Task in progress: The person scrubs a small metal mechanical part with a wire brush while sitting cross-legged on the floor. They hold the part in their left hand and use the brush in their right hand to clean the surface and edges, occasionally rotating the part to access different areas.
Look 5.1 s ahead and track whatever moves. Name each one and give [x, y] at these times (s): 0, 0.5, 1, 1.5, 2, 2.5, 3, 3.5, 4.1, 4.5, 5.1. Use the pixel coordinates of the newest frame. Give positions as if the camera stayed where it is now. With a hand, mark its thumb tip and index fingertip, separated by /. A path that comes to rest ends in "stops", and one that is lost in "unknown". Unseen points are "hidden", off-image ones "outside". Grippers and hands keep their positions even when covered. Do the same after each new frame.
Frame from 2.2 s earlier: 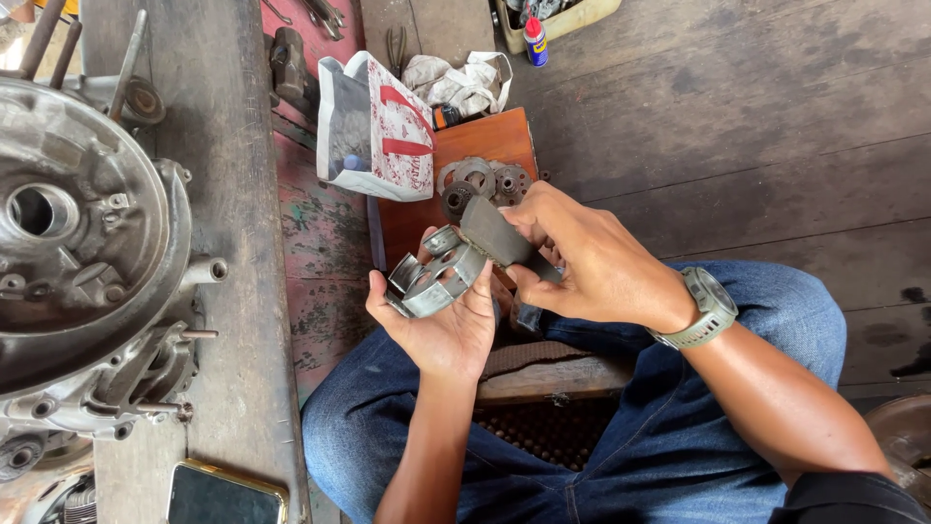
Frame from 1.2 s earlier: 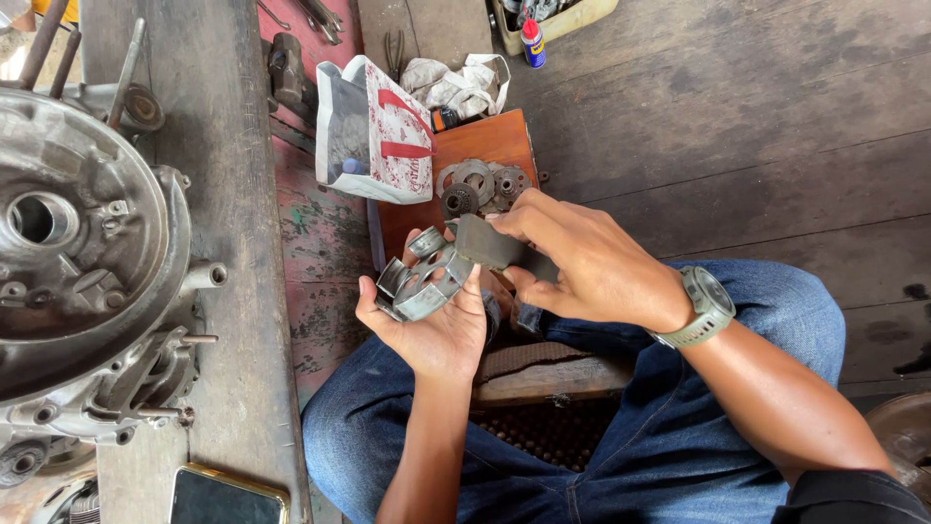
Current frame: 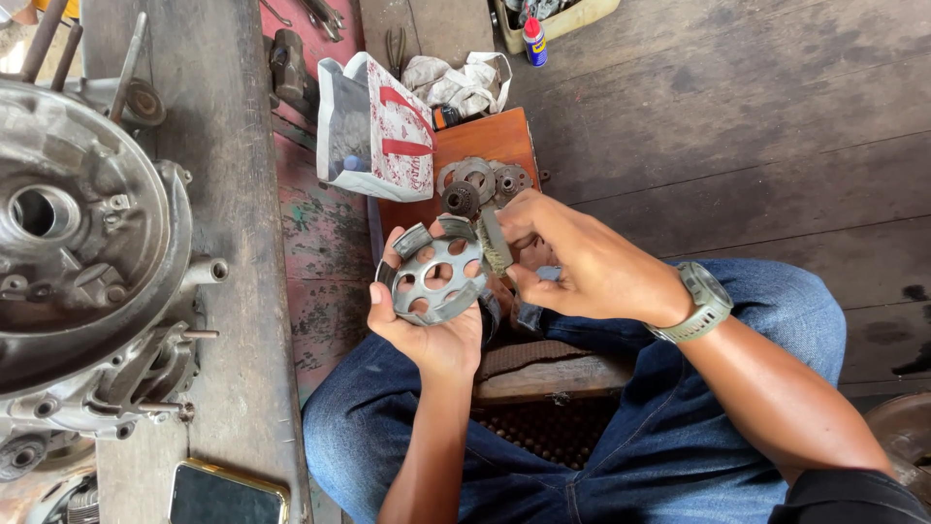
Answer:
perforated metal clutch basket: [433, 271] [432, 273] [429, 274] [433, 273] [432, 273] [427, 271] [432, 271] [432, 271] [426, 267] [435, 258] [448, 248]
left hand: [367, 279]/[397, 224] [365, 289]/[387, 227] [357, 280]/[397, 219] [359, 278]/[397, 218] [362, 280]/[397, 225] [357, 282]/[389, 229] [362, 282]/[392, 230] [364, 281]/[392, 232] [355, 282]/[401, 237] [361, 288]/[420, 240] [379, 283]/[431, 243]
right hand: [515, 264]/[501, 234] [513, 274]/[500, 234] [517, 275]/[500, 245] [513, 274]/[504, 240] [517, 279]/[510, 241] [509, 283]/[504, 245] [507, 277]/[499, 235] [511, 277]/[498, 241] [503, 284]/[496, 236] [503, 269]/[503, 225] [504, 266]/[507, 221]

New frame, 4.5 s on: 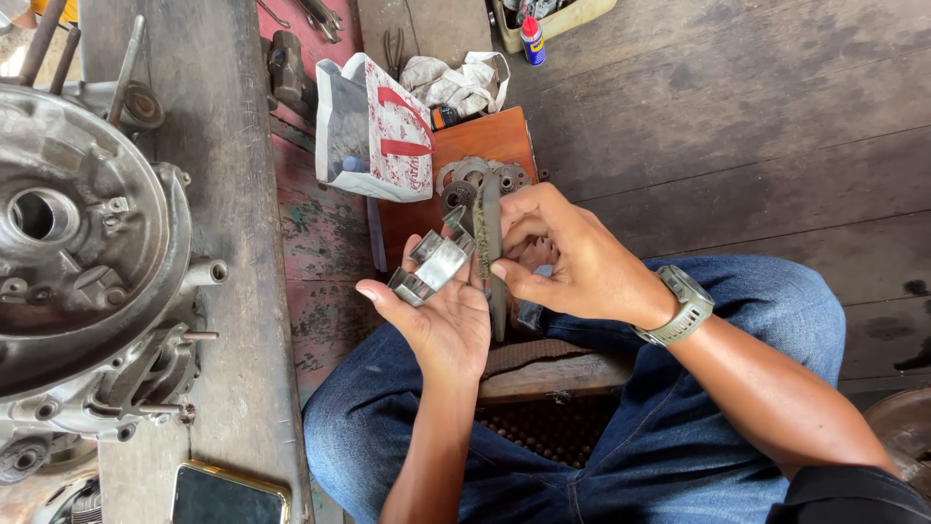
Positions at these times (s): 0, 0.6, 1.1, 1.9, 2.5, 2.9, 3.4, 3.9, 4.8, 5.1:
perforated metal clutch basket: [432, 258] [445, 247] [454, 249] [440, 251] [442, 256] [445, 258] [451, 262] [445, 266] [457, 256] [454, 255]
gray wire brush: [492, 245] [494, 243] [497, 235] [497, 240] [503, 234] [503, 234] [502, 235] [496, 247] [507, 226] [503, 231]
left hand: [358, 289]/[418, 240] [377, 284]/[429, 243] [399, 290]/[415, 238] [430, 273]/[395, 243] [425, 271]/[398, 239] [419, 270]/[405, 239] [415, 263]/[412, 237] [416, 265]/[410, 239] [435, 259]/[416, 239] [441, 255]/[416, 238]
right hand: [499, 267]/[498, 223] [500, 264]/[503, 219] [502, 265]/[514, 222] [509, 266]/[502, 225] [514, 254]/[494, 216] [515, 261]/[488, 209] [512, 256]/[488, 209] [505, 276]/[482, 223] [522, 246]/[499, 204] [519, 255]/[493, 212]

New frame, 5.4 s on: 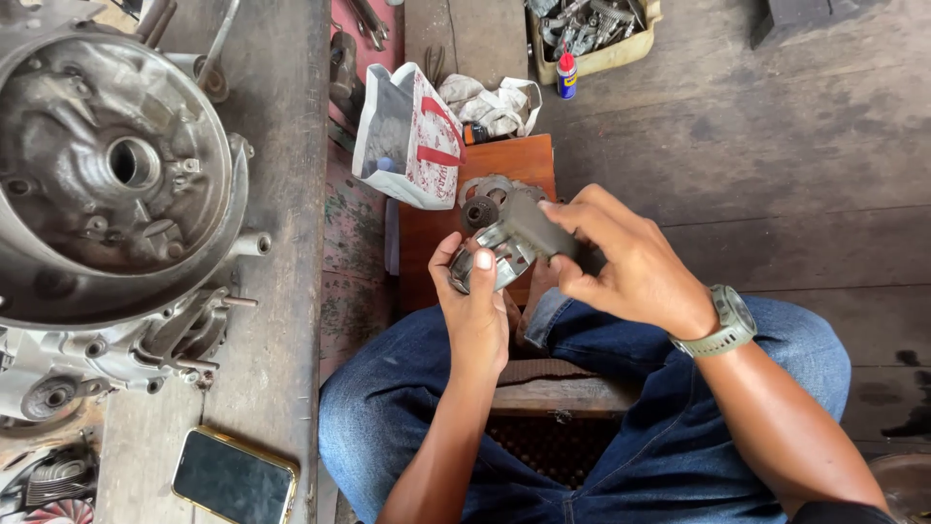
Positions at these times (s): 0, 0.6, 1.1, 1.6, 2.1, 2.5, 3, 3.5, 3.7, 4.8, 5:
perforated metal clutch basket: [492, 259] [492, 257] [494, 257] [504, 254] [499, 260] [507, 256] [501, 251] [479, 255] stops
gray wire brush: [545, 234] [546, 235] [550, 239] [564, 238] [549, 245] [556, 239] [549, 235] [540, 249] [542, 247] [533, 265] [533, 264]
left hand: [492, 253]/[460, 239] [488, 252]/[457, 235] [497, 259]/[455, 227] [503, 263]/[465, 230] [498, 256]/[480, 229] [470, 263]/[475, 233] [463, 258]/[467, 219] [462, 256]/[452, 228] [457, 256]/[446, 227] stops
right hand: [560, 257]/[544, 215] [559, 258]/[543, 214] [559, 262]/[544, 220] [571, 249]/[553, 205] [561, 266]/[541, 218] [564, 252]/[549, 208] [556, 255]/[541, 208] [547, 261]/[524, 223] [553, 258]/[528, 225] [543, 271]/[515, 244] [545, 270]/[515, 243]

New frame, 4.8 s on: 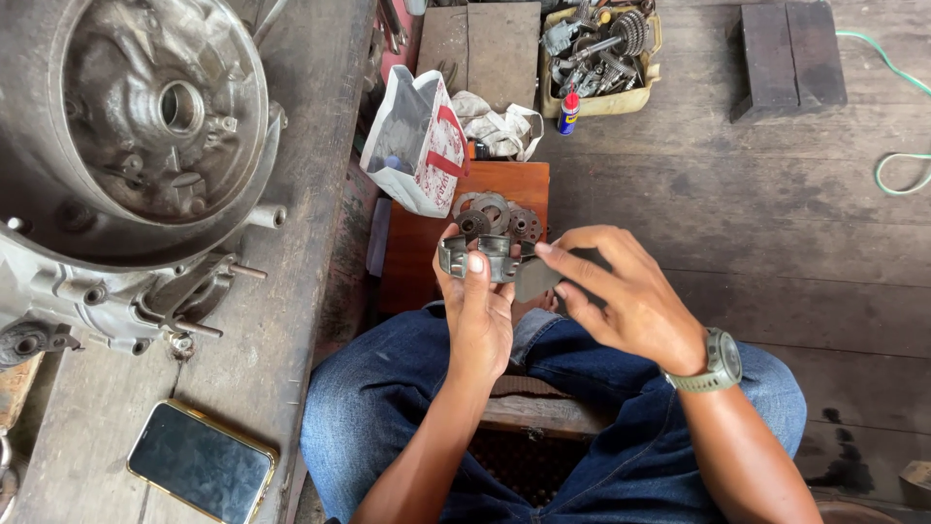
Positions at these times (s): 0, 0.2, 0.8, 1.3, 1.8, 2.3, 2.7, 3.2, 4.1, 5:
gray wire brush: [553, 274] [554, 272] [556, 271] [557, 268] [556, 268] [549, 275] [551, 269] [553, 268] [574, 292] [564, 284]
left hand: [478, 255]/[455, 225] [476, 256]/[455, 226] [472, 253]/[461, 223] [468, 252]/[461, 226] [471, 253]/[462, 225] [477, 255]/[461, 225] [523, 274]/[425, 236] [554, 282]/[433, 243] [531, 323]/[438, 236] [524, 296]/[440, 230]
right hand: [562, 281]/[540, 250] [563, 281]/[541, 249] [567, 280]/[546, 247] [568, 275]/[549, 245] [570, 276]/[551, 245] [567, 281]/[545, 250] [568, 273]/[552, 241] [561, 273]/[549, 237] [575, 286]/[570, 270] [570, 283]/[563, 256]

